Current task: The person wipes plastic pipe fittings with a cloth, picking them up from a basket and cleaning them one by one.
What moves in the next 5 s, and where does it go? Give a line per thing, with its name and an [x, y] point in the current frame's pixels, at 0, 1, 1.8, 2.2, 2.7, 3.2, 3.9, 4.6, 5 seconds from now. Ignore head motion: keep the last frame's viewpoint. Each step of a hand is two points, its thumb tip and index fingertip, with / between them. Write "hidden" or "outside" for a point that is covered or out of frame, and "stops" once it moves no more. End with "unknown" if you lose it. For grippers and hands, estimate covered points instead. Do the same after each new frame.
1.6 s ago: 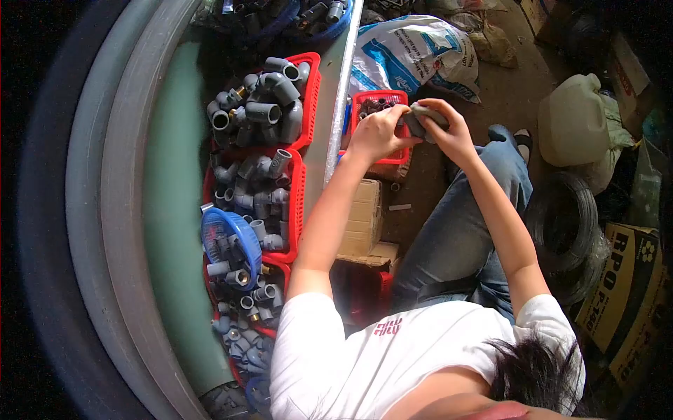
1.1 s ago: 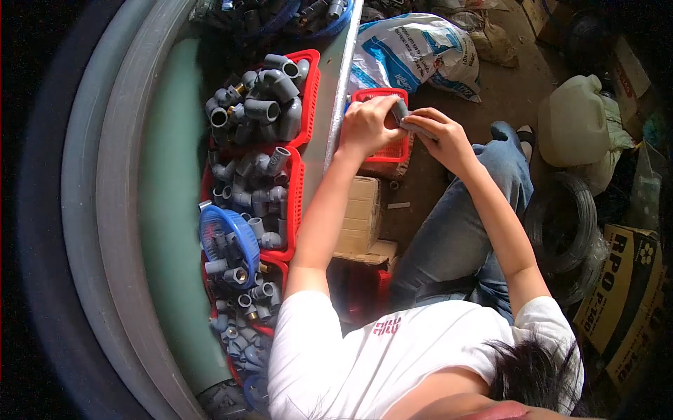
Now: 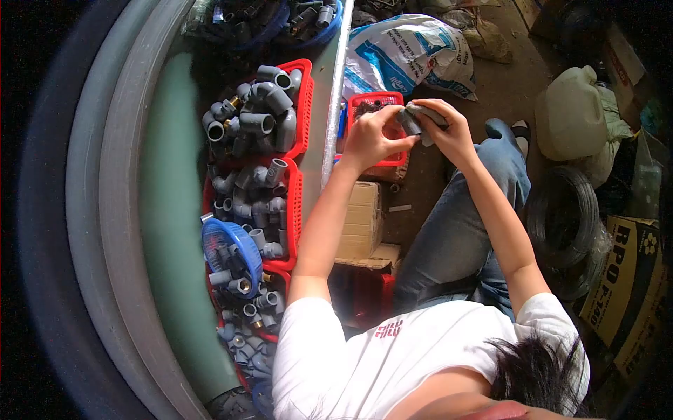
grey plastic pipe elbow: [408, 122] [404, 112] [403, 121] [403, 126] [401, 120] [399, 102] [398, 112] [378, 141] [368, 156]
left hand: [412, 136]/[402, 110] [414, 131]/[398, 99] [410, 137]/[399, 109] [405, 138]/[400, 108] [411, 135]/[401, 103] [412, 119]/[393, 93] [414, 132]/[397, 102] [380, 118]/[363, 93] [348, 112]/[340, 110]
right hand: [420, 119]/[413, 103] [418, 115]/[415, 99] [417, 121]/[406, 104] [417, 128]/[401, 114] [417, 123]/[408, 106] [419, 119]/[414, 102] [416, 121]/[410, 105] [422, 113]/[421, 100] [427, 111]/[424, 105]

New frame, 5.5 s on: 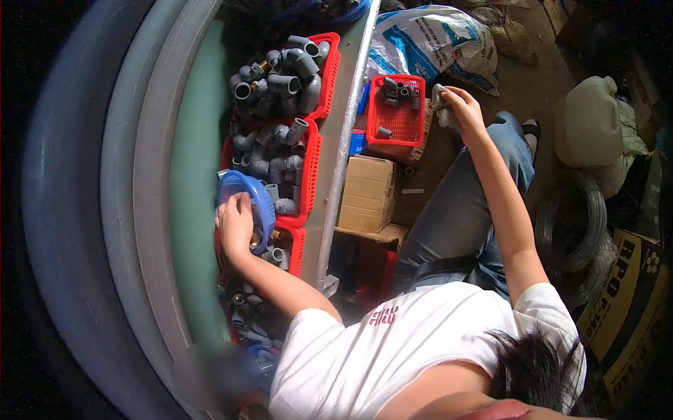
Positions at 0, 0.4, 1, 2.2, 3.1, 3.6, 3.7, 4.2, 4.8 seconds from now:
grey wiping cloth: [442, 106] [442, 105] [426, 108] [431, 101] [448, 89] [445, 91] [450, 87] [449, 87] [442, 92]
grey plastic pipe elbow: hidden [234, 198] [404, 102] [407, 87] [430, 89] [420, 80] [432, 89] [427, 86] [416, 84]
left hand: [244, 195]/[236, 195] [241, 192]/[230, 197] [399, 106]/[406, 99] [416, 103]/[407, 78] [437, 103]/[423, 79] [427, 92]/[418, 71] [434, 100]/[428, 77] [433, 99]/[423, 76] [422, 100]/[412, 74]
right hand: [443, 92]/[441, 89] [442, 93]/[442, 88] [429, 97]/[421, 92] [429, 106]/[419, 94] [441, 86]/[436, 74] [439, 87]/[434, 74] [442, 84]/[439, 73] [440, 84]/[435, 74] [432, 89]/[428, 78]

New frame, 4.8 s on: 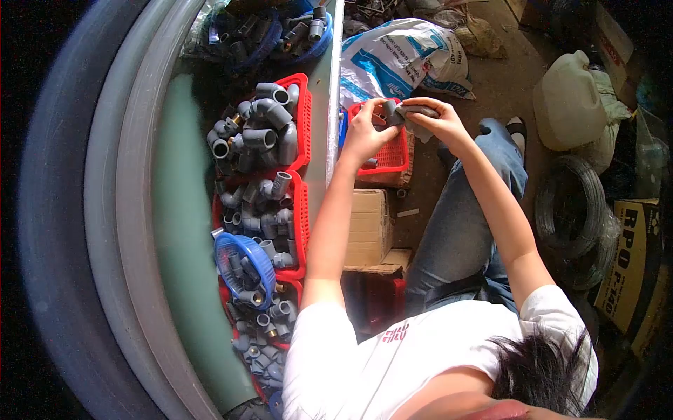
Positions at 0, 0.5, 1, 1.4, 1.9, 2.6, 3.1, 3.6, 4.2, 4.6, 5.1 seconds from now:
grey plastic pipe elbow: [392, 112] [387, 123] [404, 123] [401, 122] [403, 118] [393, 111] [402, 115] [393, 109] [397, 111] [397, 119] [402, 125]
left hand: [400, 128]/[386, 103] [401, 133]/[389, 108] [406, 137]/[397, 112] [406, 135]/[395, 107] [408, 134]/[394, 106] [403, 129]/[390, 101] [405, 133]/[396, 104] [401, 127]/[387, 101] [406, 124]/[395, 104] [410, 131]/[395, 111] [412, 142]/[400, 115]

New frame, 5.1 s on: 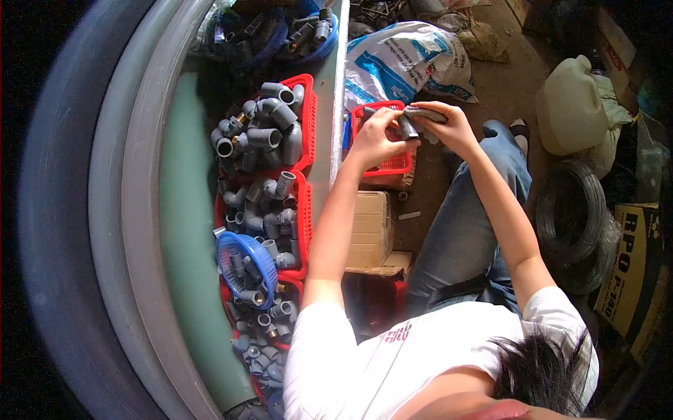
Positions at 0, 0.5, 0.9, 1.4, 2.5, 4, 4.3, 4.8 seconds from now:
grey wiping cloth: [426, 117] [416, 129] [412, 135] [414, 133] [425, 112] stops
grey plastic pipe elbow: [406, 127] [398, 129] [397, 126] [397, 120] [402, 116] [409, 123] [403, 115] [400, 111]
left hand: [416, 144]/[405, 117] [409, 141]/[399, 115] [404, 141]/[398, 115] [402, 137]/[394, 110] [418, 132]/[395, 98] [416, 138]/[404, 111] [412, 126]/[400, 106] [413, 124]/[397, 94]
right hand: [416, 121]/[411, 107] [415, 135]/[404, 121] [413, 141]/[400, 130] [409, 138]/[402, 125] [418, 117]/[409, 103] stops

